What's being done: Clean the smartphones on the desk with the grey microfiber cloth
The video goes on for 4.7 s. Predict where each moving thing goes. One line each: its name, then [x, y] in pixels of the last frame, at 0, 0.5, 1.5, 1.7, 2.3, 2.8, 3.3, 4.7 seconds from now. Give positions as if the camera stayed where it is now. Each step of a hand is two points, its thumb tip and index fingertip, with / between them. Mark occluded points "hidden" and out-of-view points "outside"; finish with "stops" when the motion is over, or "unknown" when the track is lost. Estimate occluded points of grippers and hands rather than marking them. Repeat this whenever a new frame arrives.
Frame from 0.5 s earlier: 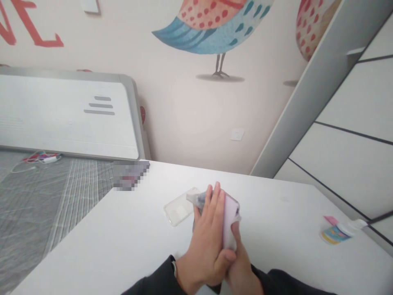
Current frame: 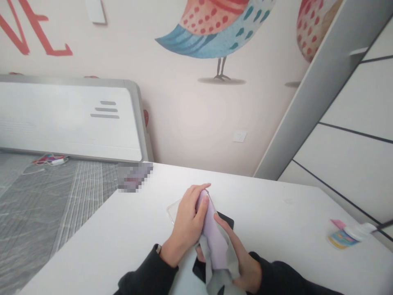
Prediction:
lilac smartphone: [212, 229] [218, 242] [202, 210] [207, 214] [201, 227] [197, 224] [219, 248] [231, 231]
grey microfiber cloth: hidden [224, 248] [217, 248] [214, 237] [211, 264] [207, 258] [230, 248] [246, 208]
left hand: [206, 196]/[211, 186] [219, 208]/[219, 210] [191, 191]/[191, 190] [196, 204]/[194, 199] [201, 194]/[204, 188] [200, 191]/[205, 186] [220, 215]/[226, 196] [238, 270]/[235, 203]

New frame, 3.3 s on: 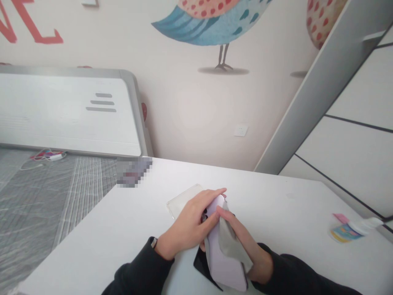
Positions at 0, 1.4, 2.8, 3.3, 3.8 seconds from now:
lilac smartphone: [221, 244] [233, 227] [228, 196] [222, 185] [214, 197]
grey microfiber cloth: [232, 244] [249, 203] [231, 219] [227, 206] [219, 216]
left hand: [221, 211]/[228, 190] [240, 265]/[237, 198] [226, 241]/[225, 188] [214, 208]/[210, 175] [218, 221]/[215, 183]
right hand: [212, 205]/[205, 231] [257, 180]/[245, 202] [224, 214]/[219, 205] [223, 192]/[219, 188] [208, 223]/[215, 182]

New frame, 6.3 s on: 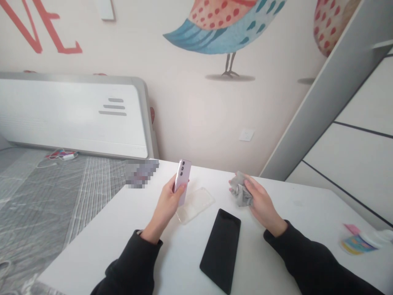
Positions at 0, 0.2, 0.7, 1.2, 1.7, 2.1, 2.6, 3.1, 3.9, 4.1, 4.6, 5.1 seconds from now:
lilac smartphone: [182, 182] [190, 182] [197, 199] [205, 201] [208, 205] [217, 201] [220, 201] [219, 202] [220, 202] [220, 199] [213, 193] [212, 194]
grey microfiber cloth: [240, 189] [238, 195] [234, 200] [230, 203] [234, 209] [239, 205] [240, 207] [240, 205] [241, 204] [241, 203] [237, 211] [236, 214]
clear phone case: [196, 205] [196, 205] [196, 205] [218, 192] [225, 185] [232, 182] [235, 180] [233, 180] [233, 180] [235, 179] [222, 204] [220, 206]
left hand: [187, 181]/[188, 172] [187, 189]/[193, 173] [205, 215]/[204, 194] [203, 213]/[210, 193] [200, 190]/[202, 187] [214, 209]/[217, 201] [214, 214]/[220, 202] [214, 215]/[219, 204] [213, 214]/[220, 206] [214, 212]/[221, 203] [195, 184]/[208, 185] [190, 181]/[201, 177]
right hand: [243, 178]/[235, 174] [237, 185]/[236, 178] [234, 189]/[228, 191] [223, 196]/[218, 193] [227, 194]/[221, 190] [235, 185]/[225, 183] [232, 187]/[225, 181] [232, 188]/[226, 183] [235, 186]/[227, 183] [235, 186]/[226, 184] [233, 193]/[224, 183] [227, 208]/[223, 181]

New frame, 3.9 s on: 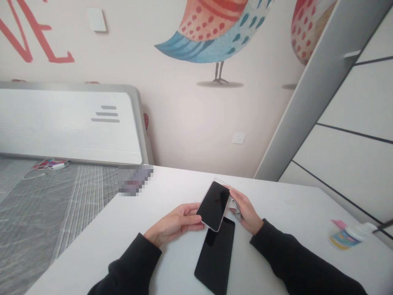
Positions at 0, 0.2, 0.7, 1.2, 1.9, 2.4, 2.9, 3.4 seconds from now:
lilac smartphone: [213, 206] [213, 203] [206, 197] [205, 198] [204, 202] [202, 205] [205, 207] [211, 200]
grey microfiber cloth: [234, 206] [234, 206] [231, 214] [229, 218] [224, 224] [218, 226] [216, 230] [229, 213]
clear phone case: [220, 184] [221, 183] [210, 208] [209, 210] [207, 215] [206, 218] [206, 219] [213, 210]
left hand: [206, 218]/[213, 210] [206, 216]/[214, 207] [188, 189]/[201, 190] [183, 187]/[195, 182] [186, 188]/[191, 189] [183, 191]/[190, 195] [184, 190]/[190, 195] [201, 203]/[205, 209]
right hand: [227, 190]/[220, 186] [228, 189]/[220, 187] [225, 196]/[217, 187] [219, 212]/[217, 184] [213, 218]/[218, 190] [209, 221]/[215, 193] [210, 223]/[215, 191] [224, 195]/[220, 195]

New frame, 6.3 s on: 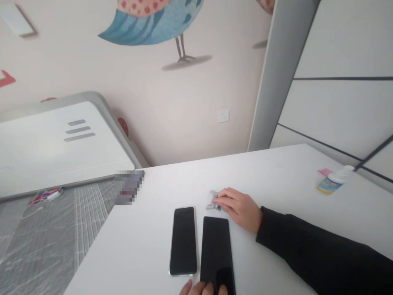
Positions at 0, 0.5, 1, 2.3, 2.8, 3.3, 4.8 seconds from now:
grey microfiber cloth: [215, 202] [218, 201] [218, 195] [209, 249] [207, 217] [221, 207] [219, 211]
white smartphone with black screen: [217, 252] hidden hidden [208, 243] [208, 245] [208, 245] [214, 244]
right hand: [221, 201]/[212, 202] [221, 198]/[213, 198] [223, 192]/[215, 191] [221, 279]/[201, 263] [220, 267]/[201, 238] [230, 209]/[215, 205] [217, 226]/[211, 209]

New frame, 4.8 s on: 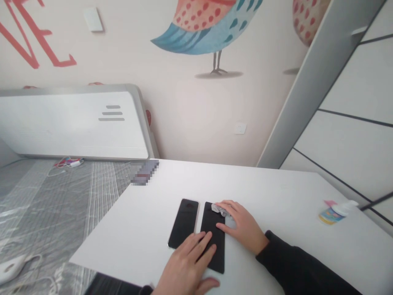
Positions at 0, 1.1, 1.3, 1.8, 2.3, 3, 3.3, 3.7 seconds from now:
grey microfiber cloth: [221, 211] [231, 211] [232, 210] [229, 210] [226, 207] [235, 188] [251, 193] [256, 243]
white smartphone with black screen: [213, 236] [204, 228] stops
left hand: [216, 280]/[216, 246] [217, 203]/[220, 194] [223, 202]/[230, 193] [225, 201]/[225, 197] [221, 190]/[216, 195] [226, 178]/[217, 178] [236, 193]/[225, 190] outside/[226, 294]
right hand: [217, 223]/[214, 207] [236, 202]/[240, 210] [236, 198]/[236, 205] [234, 199]/[231, 200] [234, 200]/[235, 203] [253, 187]/[254, 186] [279, 191]/[276, 189] [235, 211]/[228, 195]

